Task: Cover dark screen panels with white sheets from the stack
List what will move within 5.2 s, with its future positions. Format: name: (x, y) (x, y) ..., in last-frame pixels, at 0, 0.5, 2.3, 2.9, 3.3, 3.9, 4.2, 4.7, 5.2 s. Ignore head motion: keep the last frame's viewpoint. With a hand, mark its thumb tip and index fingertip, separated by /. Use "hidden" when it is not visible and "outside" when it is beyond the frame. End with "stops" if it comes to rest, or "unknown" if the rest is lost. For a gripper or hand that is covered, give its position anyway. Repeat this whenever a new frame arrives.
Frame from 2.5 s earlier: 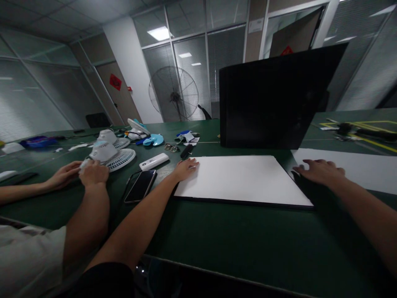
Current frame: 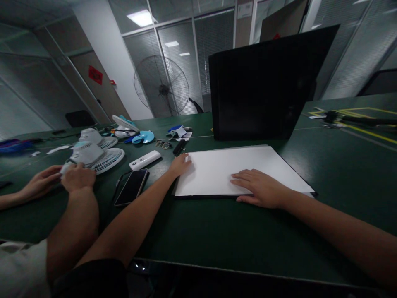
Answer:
dark screen panel: hidden hidden (238, 171) (243, 169) (238, 150) (381, 150) (377, 147) (375, 148) (266, 187)
white sheet: (236, 171) (238, 171) (243, 157) (246, 157) hidden hidden hidden hidden hidden
right hand: (239, 200)/(231, 183) (239, 199)/(230, 182) (264, 175)/(249, 173) (257, 172)/(248, 170) (285, 142)/(279, 139) outside outside (389, 120)/outside (278, 213)/(261, 204)

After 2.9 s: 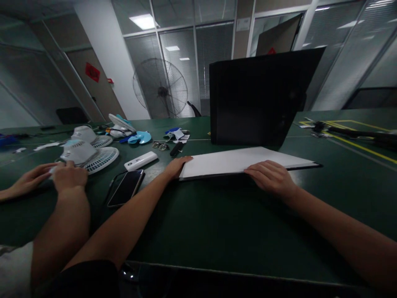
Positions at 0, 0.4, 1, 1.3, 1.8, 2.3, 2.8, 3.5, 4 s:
dark screen panel: (239, 173) (234, 154) (360, 159) (357, 156) (354, 157) (258, 190) (228, 180) (235, 182) (235, 182)
white sheet: hidden hidden hidden hidden hidden (356, 161) (356, 161) (369, 171) (358, 184)
right hand: (252, 176)/(244, 173) (278, 148)/(273, 145) (377, 135)/(391, 128) (373, 131)/(385, 128) (366, 133)/(374, 131) (272, 214)/(256, 206) (275, 151)/(275, 146) (309, 163)/(315, 164) (287, 163)/(293, 163)

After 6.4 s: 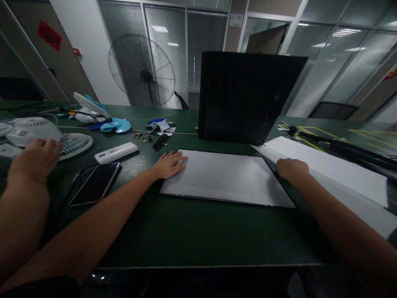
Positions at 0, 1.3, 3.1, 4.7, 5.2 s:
white sheet: hidden hidden hidden (282, 152) (257, 163)
white sheet: hidden (305, 158) (294, 176) (232, 178) (232, 178)
white sheet: (329, 189) (239, 170) (221, 176) hidden hidden
right hand: (275, 168)/(279, 166) (230, 186)/(219, 182) (270, 167)/(270, 171) unknown

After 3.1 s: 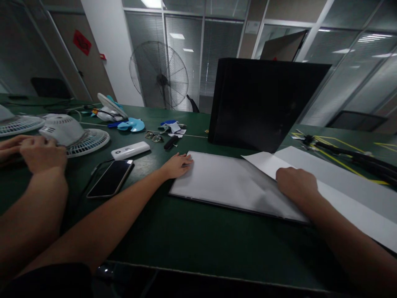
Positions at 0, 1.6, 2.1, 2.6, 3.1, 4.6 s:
white sheet: hidden (298, 163) (270, 172) (247, 180) (237, 176) (241, 178)
white sheet: (310, 189) (241, 185) (241, 185) (241, 185) hidden hidden
left hand: (188, 167)/(194, 162) (189, 168)/(194, 161) (189, 168)/(194, 162) (193, 165)/(193, 162) (190, 158)/(192, 157) (186, 158)/(192, 157)

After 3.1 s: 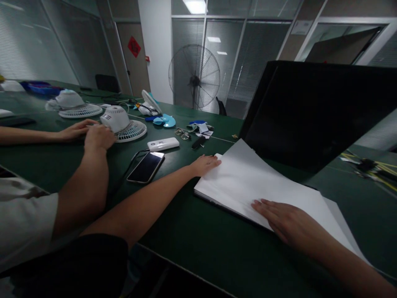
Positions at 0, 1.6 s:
right hand: (274, 223)/(252, 209) (277, 226)/(268, 224)

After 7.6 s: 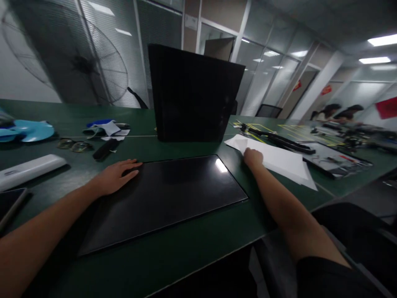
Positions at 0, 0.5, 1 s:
white sheet: (273, 157) (273, 157) (205, 172)
left hand: (139, 171)/(144, 163) (150, 195)/(141, 171) (151, 170)/(145, 153)
right hand: (243, 155)/(249, 154) (248, 139)/(251, 142) (181, 199)/(182, 195)

